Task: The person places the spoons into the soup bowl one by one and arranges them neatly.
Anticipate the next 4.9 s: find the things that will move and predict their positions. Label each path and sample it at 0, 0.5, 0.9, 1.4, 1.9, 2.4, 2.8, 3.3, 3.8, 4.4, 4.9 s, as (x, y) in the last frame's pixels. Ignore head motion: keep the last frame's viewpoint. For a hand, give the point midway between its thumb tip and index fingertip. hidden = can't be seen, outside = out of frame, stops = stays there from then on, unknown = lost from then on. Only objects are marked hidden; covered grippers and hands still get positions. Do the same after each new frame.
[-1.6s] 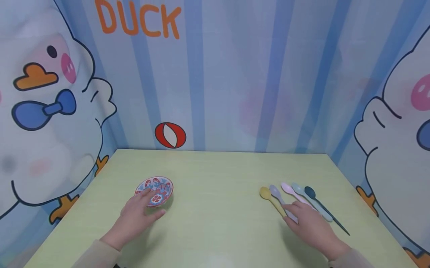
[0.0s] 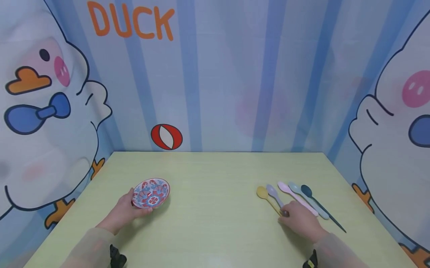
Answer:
red and blue patterned bowl: (150, 194) (157, 193) (160, 193) (172, 196) (181, 199) (190, 202) (197, 205) (204, 209) (213, 216) (216, 215) (217, 215)
yellow spoon: (273, 206) (272, 207) (270, 208) (269, 209) (265, 210) (268, 205) (268, 201) (267, 196) (262, 185) (231, 189) (218, 200)
left hand: (149, 193) (155, 193) (160, 191) (171, 194) unknown
right hand: (274, 212) (274, 211) (276, 212) (278, 216) (275, 212) (273, 204) (273, 193) (273, 182) (268, 167) (233, 166) (216, 173)

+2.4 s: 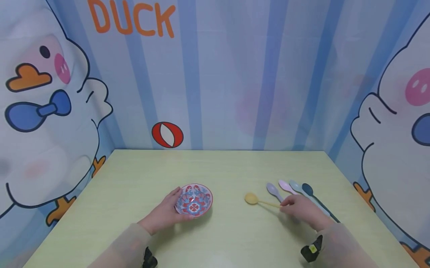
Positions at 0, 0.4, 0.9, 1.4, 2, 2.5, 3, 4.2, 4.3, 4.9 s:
red and blue patterned bowl: (191, 200) (198, 203) (205, 207) (214, 214) (217, 214) (218, 213) (218, 213) (219, 213) (218, 213) hidden
yellow spoon: (269, 204) (269, 200) (268, 194) (263, 184) (232, 187) (219, 198) (217, 201) stops
right hand: (274, 202) (274, 192) (274, 181) (269, 166) (234, 164) (217, 172) (214, 175) (225, 180) (228, 180) (250, 183)

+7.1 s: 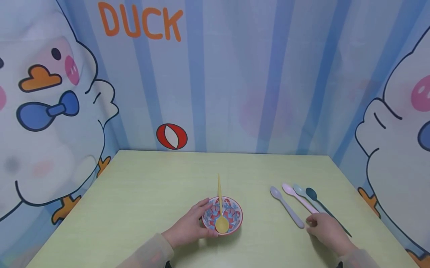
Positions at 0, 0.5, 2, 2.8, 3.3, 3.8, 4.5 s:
right hand: (299, 219) (295, 216) (294, 209) (295, 207) (297, 200) (297, 193) (297, 183)

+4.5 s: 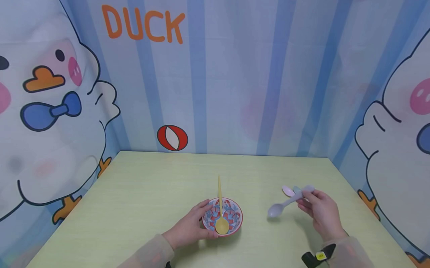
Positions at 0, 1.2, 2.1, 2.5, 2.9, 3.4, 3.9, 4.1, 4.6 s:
lavender spoon: (291, 200) (264, 188) (237, 201) (229, 205) (227, 206) (224, 207) stops
right hand: (297, 184) (268, 170) (239, 178) (231, 181) (228, 182) (226, 182) (224, 184) (224, 185) (231, 185)

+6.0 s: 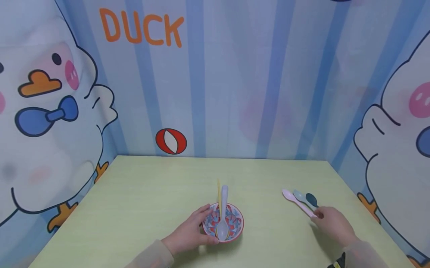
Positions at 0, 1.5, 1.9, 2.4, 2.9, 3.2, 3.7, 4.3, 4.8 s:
right hand: (304, 210) (305, 215) (303, 216) (303, 217) (301, 217) (302, 216) (303, 212) (304, 205) (304, 200)

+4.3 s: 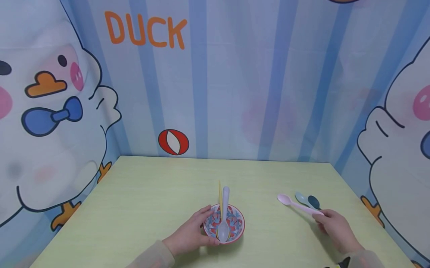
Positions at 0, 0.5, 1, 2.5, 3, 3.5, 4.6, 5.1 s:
pink spoon: (301, 207) (300, 205) (300, 204) (296, 200) (290, 197) (280, 194) (252, 203) (242, 210)
right hand: (306, 208) (306, 202) (306, 199) (303, 190) (297, 186) (288, 183) (259, 186) (247, 191)

